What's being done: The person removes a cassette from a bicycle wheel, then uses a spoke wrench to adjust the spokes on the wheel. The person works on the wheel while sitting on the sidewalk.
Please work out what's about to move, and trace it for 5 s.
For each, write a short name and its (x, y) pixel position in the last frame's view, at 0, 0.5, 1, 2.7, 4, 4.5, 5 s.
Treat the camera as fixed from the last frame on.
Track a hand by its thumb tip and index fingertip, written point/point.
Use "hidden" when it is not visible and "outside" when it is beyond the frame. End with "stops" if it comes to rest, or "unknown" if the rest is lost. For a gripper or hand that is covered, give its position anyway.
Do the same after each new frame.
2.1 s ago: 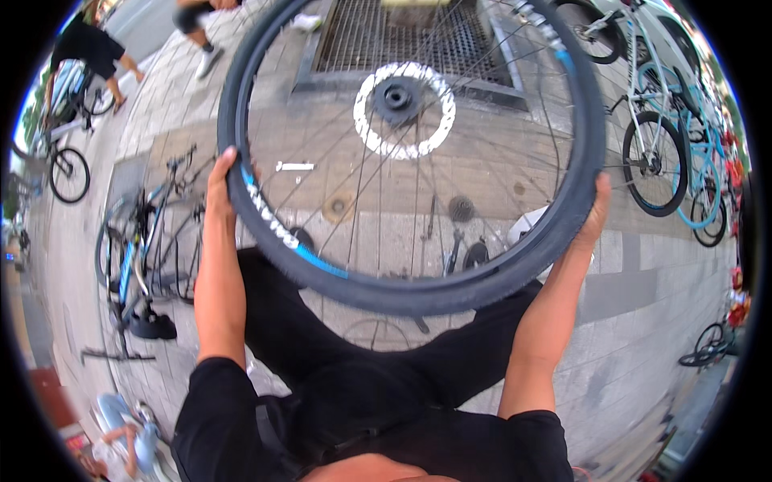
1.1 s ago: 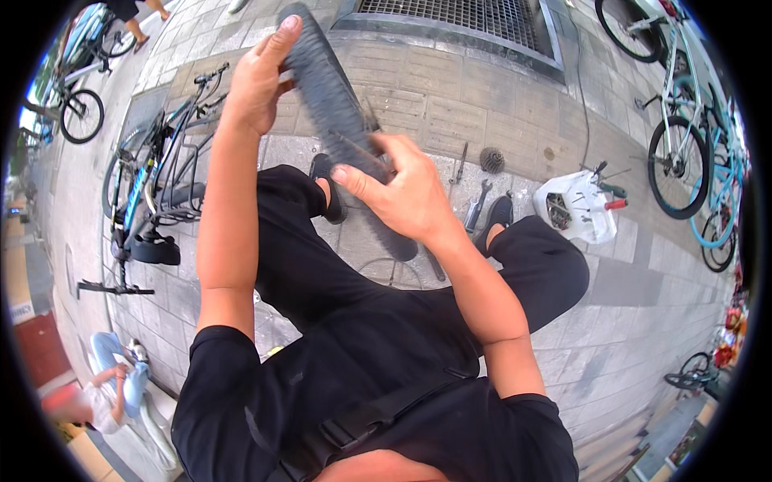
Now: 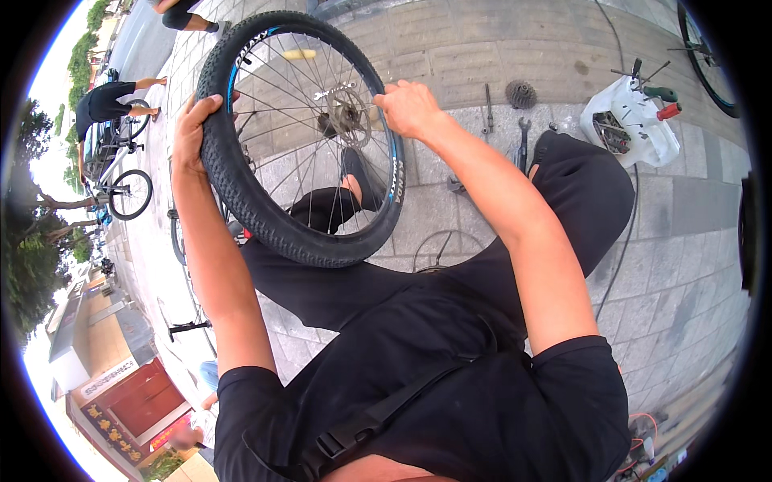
bicycle wheel with black knobby tire and disc rotor: (316, 135) (316, 134) (311, 132) (311, 127) (308, 123) (305, 127) (298, 129)
thin screwdriver with dark handle: (379, 104) (375, 106) (382, 117) (373, 99) (379, 124) (367, 137) (378, 131)
right hand: (391, 111)/(386, 106) (394, 112)/(389, 112) (393, 117)/(383, 115) (392, 104)/(378, 98) (387, 128)/(377, 129) (371, 143)/(362, 138) (384, 139)/(376, 134)

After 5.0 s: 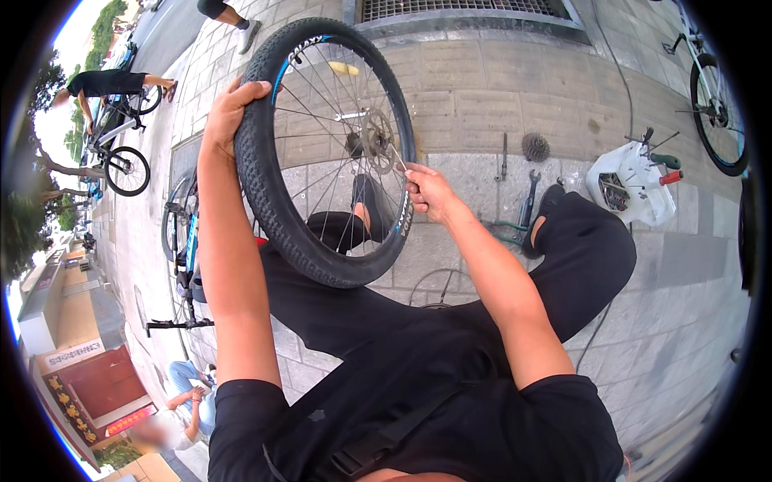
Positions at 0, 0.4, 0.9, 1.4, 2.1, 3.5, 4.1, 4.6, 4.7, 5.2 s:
thin screwdriver with dark handle: (403, 165) (408, 152) (405, 134) (408, 148) (400, 168) (402, 133) (417, 147) (407, 150) (405, 152) (414, 158)
right hand: (408, 173)/(399, 167) (417, 159)/(411, 150) (421, 143)/(412, 136) (417, 150)/(406, 152) (405, 173)/(395, 167) (422, 133)/(409, 130) (431, 148)/(418, 151) (416, 157)/(409, 153) (411, 159)/(406, 154) (424, 168)/(416, 166)

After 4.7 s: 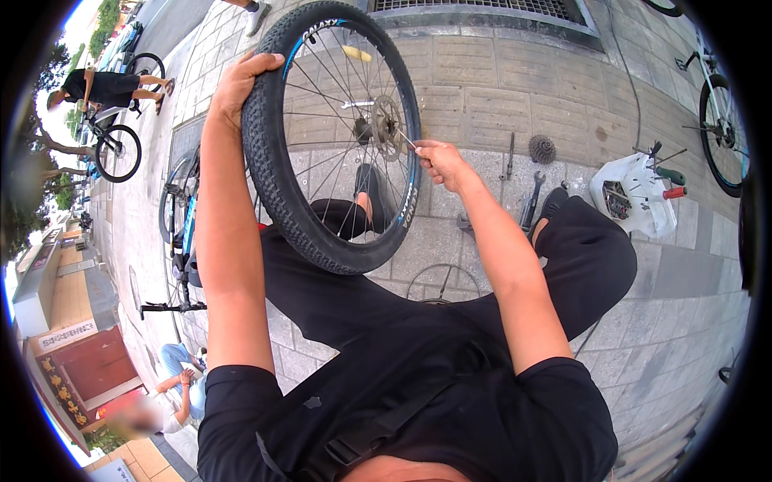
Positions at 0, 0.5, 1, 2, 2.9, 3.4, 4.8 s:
bicycle wheel with black knobby tire and disc rotor: (340, 135) (338, 141) (340, 168) (356, 50) (348, 46) (355, 14) outside
thin screwdriver with dark handle: (413, 145) (421, 151) (471, 162) (520, 152) (518, 78) (508, 32) (495, 18)
left hand: (277, 56)/(282, 56) (281, 61)/(284, 61) (310, 78)/(305, 65) (352, 7)/outside (314, 34)/(285, 17) (291, 5)/outside outside
right hand: (418, 152)/(412, 147) (430, 162)/(422, 159) (474, 180)/(465, 175) (515, 168)/(508, 164) (525, 100)/(510, 93) (515, 43)/(503, 43) (500, 24)/(491, 26)

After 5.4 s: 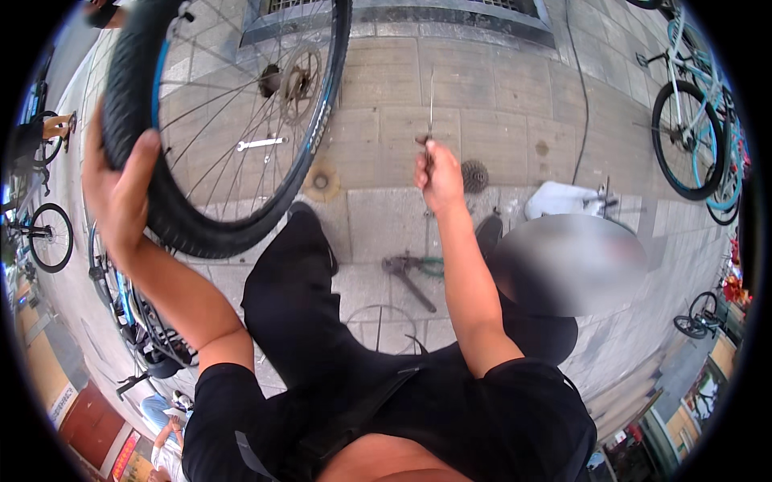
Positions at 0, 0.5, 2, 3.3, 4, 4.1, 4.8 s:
bicycle wheel with black knobby tire and disc rotor: (241, 90) (255, 116) (248, 147) (210, 243) (258, 223) stops
thin screwdriver with dark handle: (429, 130) (421, 262) (521, 287) (509, 310) (539, 463) (537, 459) (526, 400)
left hand: (150, 125)/(117, 92) (183, 128)/(131, 96) (187, 230)/(154, 205) (143, 307)/(130, 298) (516, 222)/(532, 162) (546, 262)/(558, 212) (495, 286)/(510, 278)
right hand: (432, 143)/(418, 143) (424, 265)/(429, 264) (522, 286)/(517, 272) (513, 316)/(509, 298) (523, 469)/(534, 459) (523, 466)/(532, 455) (521, 405)/(525, 392)

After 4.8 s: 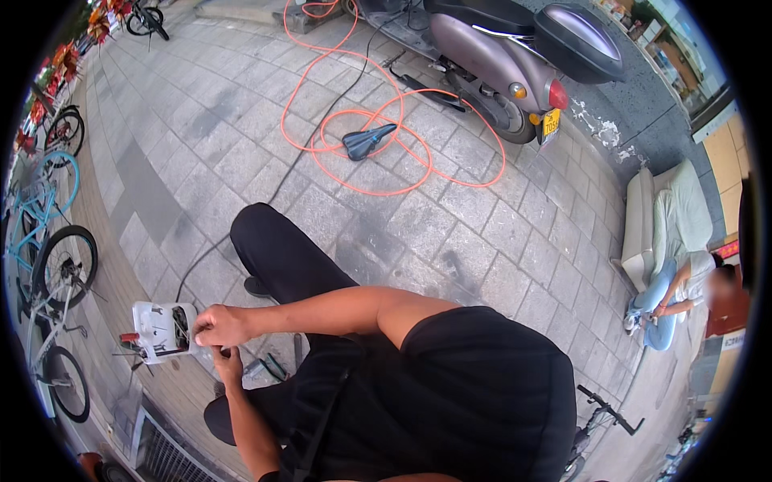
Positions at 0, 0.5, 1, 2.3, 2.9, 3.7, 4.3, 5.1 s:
thin screwdriver with dark handle: (200, 329) (199, 338) (201, 352) (182, 104) (233, 78) (264, 31) (272, 3) outside
left hand: (233, 346)/(221, 340) (216, 357)/(203, 351) (244, 393)/(230, 387) (170, 401)/(176, 406) (120, 255)/(121, 263) (126, 115)/(120, 125) (157, 42)/(153, 49) outside
right hand: (201, 342)/(199, 341) (200, 350)/(198, 349) (199, 361)/(199, 359) (172, 106)/(184, 106) (226, 75)/(239, 80) (256, 29)/(266, 35) (267, 1)/(274, 5) outside

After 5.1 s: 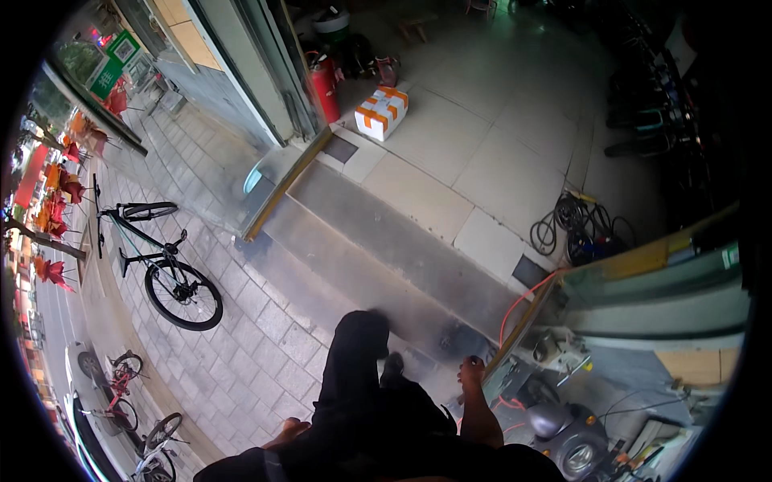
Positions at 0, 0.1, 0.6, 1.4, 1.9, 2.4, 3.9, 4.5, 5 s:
thin screwdriver with dark handle: (470, 361) (478, 354) hidden hidden hidden (527, 14) outside outside outside
left hand: (307, 426)/(299, 425) (303, 394)/(295, 394) (374, 101)/(369, 95) (384, 169)/(372, 177) outside (454, 54)/(451, 59) outside outside outside
right hand: (466, 360)/(468, 360) (473, 347)/(472, 349) (499, 296)/(497, 302) (549, 138)/(551, 139) (545, 78)/(546, 79) (523, 12)/(524, 16) outside outside outside

